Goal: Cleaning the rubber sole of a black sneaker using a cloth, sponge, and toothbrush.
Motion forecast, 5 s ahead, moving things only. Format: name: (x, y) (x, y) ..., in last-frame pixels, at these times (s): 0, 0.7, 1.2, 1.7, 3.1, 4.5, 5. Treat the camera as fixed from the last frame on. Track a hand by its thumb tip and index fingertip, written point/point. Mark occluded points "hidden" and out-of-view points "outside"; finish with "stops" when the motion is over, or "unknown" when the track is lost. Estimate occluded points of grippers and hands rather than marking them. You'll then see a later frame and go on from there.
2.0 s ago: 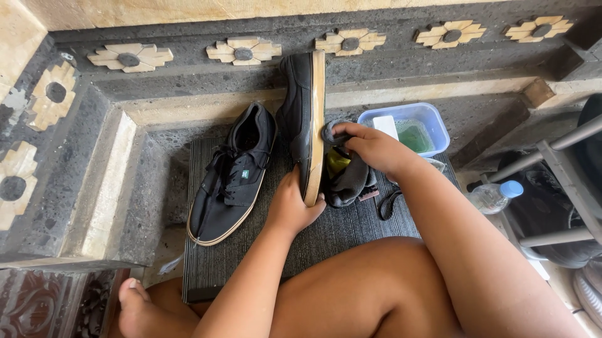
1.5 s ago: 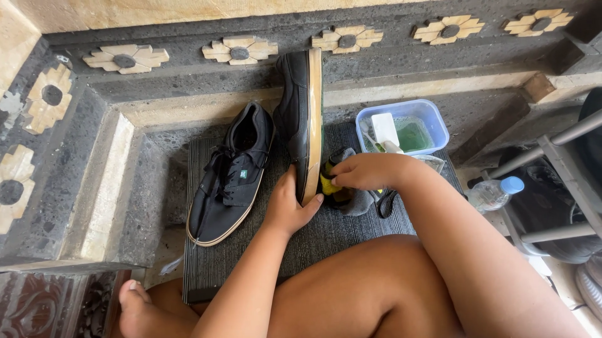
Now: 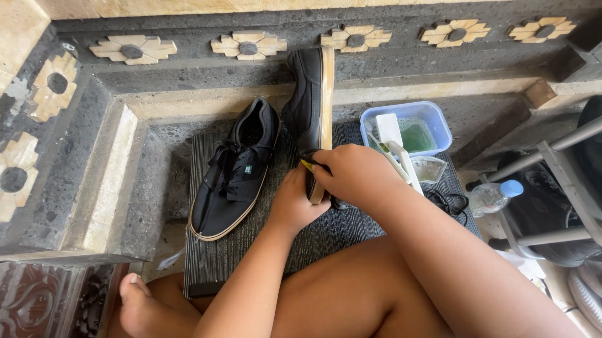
grey and yellow cleaning cloth: (339, 202) (340, 201) (342, 202) (340, 202) (338, 198) (336, 172) (336, 172)
left hand: (326, 195)/(314, 169) (329, 197)/(317, 171) (325, 198)/(310, 166) (329, 199)/(303, 163) (324, 195)/(300, 154) (323, 194)/(308, 151) (323, 191)/(308, 156)
right hand: (317, 166)/(319, 169) (317, 199)/(319, 209) (317, 189)/(315, 192) (320, 190)/(316, 191) (319, 182)/(315, 178) (330, 149)/(328, 127) (330, 149)/(327, 124)

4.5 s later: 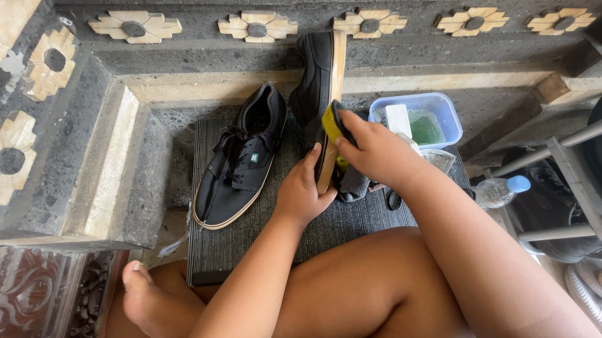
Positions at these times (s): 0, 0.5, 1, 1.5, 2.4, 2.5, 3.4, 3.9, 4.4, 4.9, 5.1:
grey and yellow cleaning cloth: (346, 164) (347, 165) (347, 165) (351, 169) (348, 173) (348, 173) (353, 149) (352, 155) (349, 161) (354, 149) (356, 139)
right hand: (342, 141)/(339, 117) (342, 140)/(339, 115) (344, 138)/(340, 114) (348, 142)/(338, 126) (336, 133)/(326, 128) (336, 129)/(328, 124) (359, 92)/(348, 77) (351, 119)/(340, 92) (346, 126)/(334, 101) (354, 108)/(335, 108) (358, 83)/(340, 83)

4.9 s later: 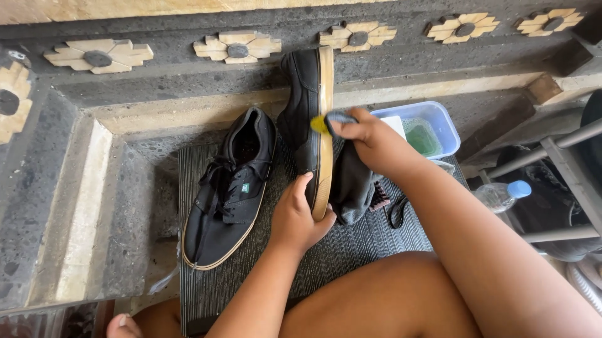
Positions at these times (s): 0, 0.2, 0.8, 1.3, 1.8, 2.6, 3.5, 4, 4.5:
grey and yellow cleaning cloth: (351, 171) (352, 160) (350, 134) (353, 131) (357, 148) (357, 125) (357, 154) (354, 169) (354, 169)
right hand: (347, 128)/(327, 128) (349, 101)/(330, 101) (342, 70)/(326, 40) (353, 68)/(339, 45) (350, 89)/(324, 71) (350, 52)/(321, 41) (352, 103)/(331, 97) (352, 131)/(333, 96) (356, 126)/(332, 94)

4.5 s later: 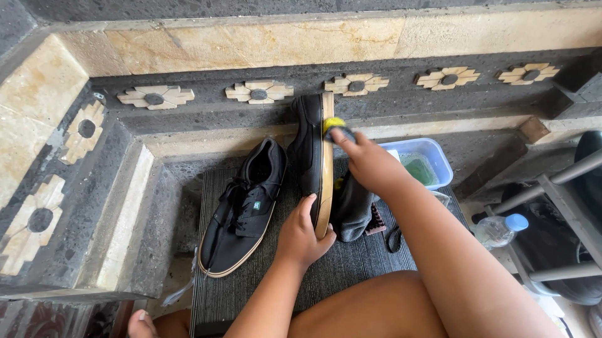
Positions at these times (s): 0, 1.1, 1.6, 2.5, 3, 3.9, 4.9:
grey and yellow cleaning cloth: (352, 194) (352, 186) (353, 155) (353, 158) (351, 175) (354, 158) (354, 188)
right hand: (354, 157)/(333, 130) (341, 128)/(327, 100) (342, 103)/(326, 89) (347, 112)/(327, 83) (350, 141)/(329, 116) (349, 116)/(326, 95) (348, 161)/(333, 158)

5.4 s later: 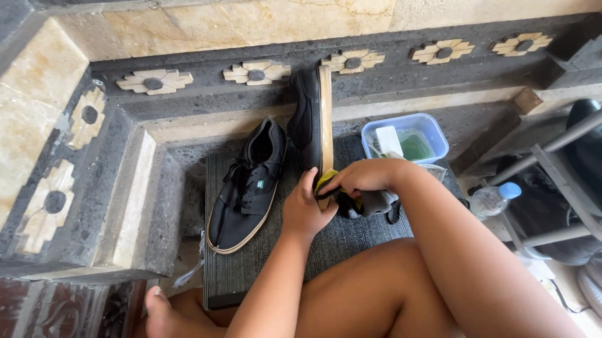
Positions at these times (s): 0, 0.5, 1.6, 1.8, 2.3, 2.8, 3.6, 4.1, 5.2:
black sneaker with tan rubber sole: (312, 131) (312, 132) (313, 131) (313, 131) (311, 133) (311, 131) (321, 123) (328, 122) (319, 130)
grey and yellow cleaning cloth: (361, 199) (365, 215) (358, 216) (358, 219) (358, 202) (359, 178) (369, 176) (368, 185) (362, 176)
left hand: (330, 200)/(313, 170) (335, 209)/(314, 168) (332, 207)/(298, 161) (332, 207)/(299, 161) (330, 200)/(297, 161) (331, 197)/(299, 160) (352, 174)/(331, 139) (344, 160)/(310, 133) (344, 201)/(314, 152)
right hand: (352, 195)/(323, 194) (344, 207)/(320, 216) (333, 195)/(320, 203) (335, 205)/(322, 213) (345, 221)/(332, 232) (357, 153)/(345, 135) (362, 140)/(357, 120) (349, 141)/(351, 129) (357, 138)/(335, 127)

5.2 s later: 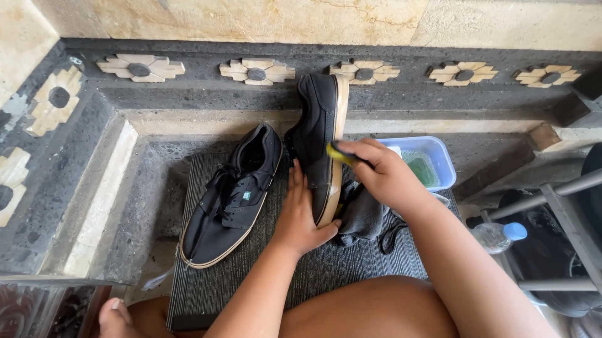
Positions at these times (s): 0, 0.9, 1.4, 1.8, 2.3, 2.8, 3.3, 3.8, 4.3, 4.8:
grey and yellow cleaning cloth: (359, 205) (355, 203) (355, 213) (356, 208) (351, 221) (350, 228) (350, 223) (356, 228) (353, 228) (352, 234)
left hand: (336, 226)/(309, 167) (336, 227)/(318, 175) stops
right hand: (360, 161)/(336, 145) (346, 144)/(335, 117) (345, 164)/(337, 143) (348, 150)/(337, 119) (343, 176)/(333, 155) (342, 192)/(332, 174) (344, 194)/(330, 183) (344, 198)/(327, 191) (342, 202)/(318, 197) (340, 217)/(316, 208)

